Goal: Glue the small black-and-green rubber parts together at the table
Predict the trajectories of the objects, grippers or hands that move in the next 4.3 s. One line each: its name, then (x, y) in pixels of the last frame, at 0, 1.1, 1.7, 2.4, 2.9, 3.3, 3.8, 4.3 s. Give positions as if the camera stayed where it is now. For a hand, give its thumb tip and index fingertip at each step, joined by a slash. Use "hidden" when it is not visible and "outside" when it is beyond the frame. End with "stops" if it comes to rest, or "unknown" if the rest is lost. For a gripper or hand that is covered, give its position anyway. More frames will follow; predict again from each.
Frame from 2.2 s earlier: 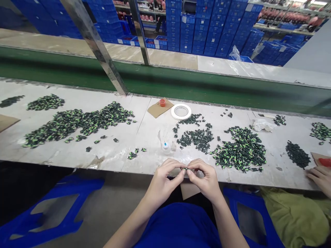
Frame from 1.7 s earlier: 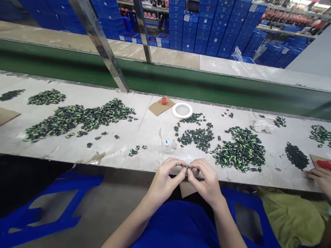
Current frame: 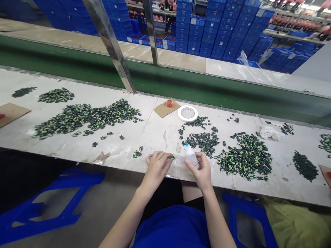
small glue bottle with blue nozzle: (190, 155) (196, 160) (197, 161) (176, 149) stops
black-and-green rubber part: (172, 158) (178, 159) (178, 159) (172, 161) (180, 160) (180, 161) (184, 164) (190, 170)
small black rubber piece: hidden hidden hidden hidden hidden (185, 159) (186, 164) (192, 170)
left hand: (171, 159)/(174, 158) (175, 161)/(175, 157) (176, 160)/(175, 157) (171, 164)/(171, 162) (178, 162)/(179, 160) (176, 162)/(180, 160) (181, 165)/(184, 164) (187, 172)/(191, 170)
right hand: (185, 161)/(191, 158) (196, 156)/(196, 162) (196, 156)/(197, 164) (171, 153)/(178, 145) (186, 147)/(186, 149) (186, 160)/(183, 160) (186, 167)/(183, 167) (193, 174)/(189, 172)

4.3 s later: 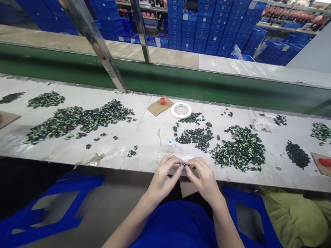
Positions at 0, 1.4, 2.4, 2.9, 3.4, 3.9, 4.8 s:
small glue bottle with blue nozzle: (170, 145) (170, 145) (188, 145) (196, 156) (195, 156) (194, 156) (189, 145)
black-and-green rubber part: (184, 164) (198, 163) hidden hidden hidden hidden hidden
left hand: (182, 166)/(185, 164) (179, 171)/(181, 162) (170, 154)/(173, 150) (173, 157)/(175, 154) (174, 157)/(175, 156) stops
right hand: (187, 168)/(183, 167) (202, 165)/(200, 164) (185, 151)/(190, 149) (196, 153)/(196, 157) (193, 153)/(193, 159) (192, 154)/(193, 162) (185, 148)/(194, 145)

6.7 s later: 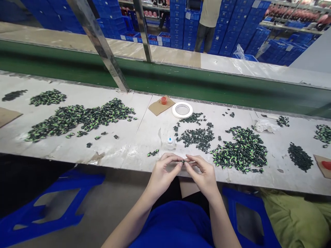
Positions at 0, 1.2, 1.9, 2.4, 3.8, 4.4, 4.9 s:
small glue bottle with blue nozzle: (170, 143) (170, 143) (170, 143) (199, 146) (194, 155) (195, 155) (200, 149)
black-and-green rubber part: (183, 161) (188, 166) hidden hidden hidden hidden hidden
left hand: (181, 163)/(184, 161) (185, 168)/(188, 165) (156, 150)/(165, 149) (175, 156)/(178, 156) stops
right hand: (186, 164)/(184, 157) (189, 170)/(189, 160) (172, 149)/(178, 138) (200, 149)/(201, 146) (194, 151)/(194, 155) (195, 151)/(194, 156) (196, 150)/(201, 149)

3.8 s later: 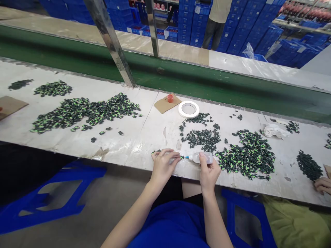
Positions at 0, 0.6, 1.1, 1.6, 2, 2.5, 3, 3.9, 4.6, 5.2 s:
small glue bottle with blue nozzle: (201, 158) (201, 158) (208, 152) (180, 148) stops
black-and-green rubber part: (182, 157) (182, 157) (182, 157) (174, 158) (177, 160) (183, 162) (187, 165) (189, 170) (203, 163) hidden
small black rubber piece: hidden hidden hidden hidden (192, 147) (185, 161) (188, 164) hidden hidden hidden
left hand: (179, 157)/(180, 157) (179, 158)/(180, 157) (180, 158)/(182, 158) (170, 159)/(174, 159) (174, 162)/(177, 161) (178, 163)/(183, 162) (184, 167)/(186, 165) (187, 172)/(188, 163) (181, 168)/(182, 163) (166, 153)/(169, 153)
right hand: (200, 154)/(199, 158) (201, 154)/(199, 158) (203, 153)/(207, 152) (188, 145)/(188, 140) (195, 146)/(192, 148) (185, 162)/(184, 163) (189, 168)/(187, 169) (191, 172)/(195, 161) (206, 167)/(206, 161) (177, 153)/(181, 146)

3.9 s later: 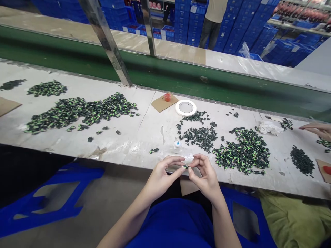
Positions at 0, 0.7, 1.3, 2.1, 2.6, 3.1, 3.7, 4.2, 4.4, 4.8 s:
small glue bottle with blue nozzle: (177, 145) (177, 145) (178, 146) (188, 155) (187, 155) (187, 155) (189, 146) (175, 146) stops
black-and-green rubber part: (187, 167) (200, 160) hidden hidden hidden hidden hidden hidden hidden hidden
black-and-green rubber part: hidden hidden (165, 150) (171, 154) stops
left hand: (185, 168)/(185, 160) (179, 164)/(180, 160) (163, 151)/(167, 151) (169, 155)/(169, 152) (169, 155)/(169, 153) (168, 155)/(169, 153) (167, 156)/(170, 155) stops
right hand: (188, 169)/(192, 158) (203, 163)/(204, 158) (174, 150)/(179, 144) (188, 152)/(188, 157) (186, 152)/(188, 160) (186, 152)/(189, 161) (187, 151)/(195, 148) (178, 150)/(185, 136) (191, 141)/(185, 142) (189, 145)/(185, 147)

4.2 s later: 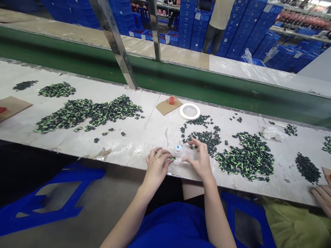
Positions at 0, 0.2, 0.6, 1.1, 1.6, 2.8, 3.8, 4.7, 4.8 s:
small glue bottle with blue nozzle: (178, 150) (178, 150) (178, 150) (178, 150) (178, 150) (178, 150) (178, 150) (195, 152) (201, 158)
black-and-green rubber part: (173, 158) (173, 158) (176, 159) (185, 160) (186, 161) (193, 166) (227, 159) hidden hidden
small black rubber piece: hidden (189, 144) (191, 149) (187, 159) (187, 160) hidden hidden hidden hidden
black-and-green rubber part: hidden hidden (156, 154) (156, 154) (156, 154) (156, 154) hidden (177, 156) (179, 157)
left hand: (171, 159)/(173, 159) (171, 159)/(173, 159) (171, 160)/(175, 159) (181, 163)/(186, 160) (184, 164)/(187, 162) (190, 166)/(194, 165) (168, 158)/(168, 157) (174, 157)/(176, 155) (178, 158)/(179, 155)
right hand: (182, 154)/(189, 140) (194, 145)/(188, 146) (193, 149)/(189, 151) (188, 161)/(186, 160) (188, 164)/(186, 164) (196, 167)/(197, 160) (226, 159)/(227, 157) (189, 158)/(194, 154) (197, 159)/(199, 157)

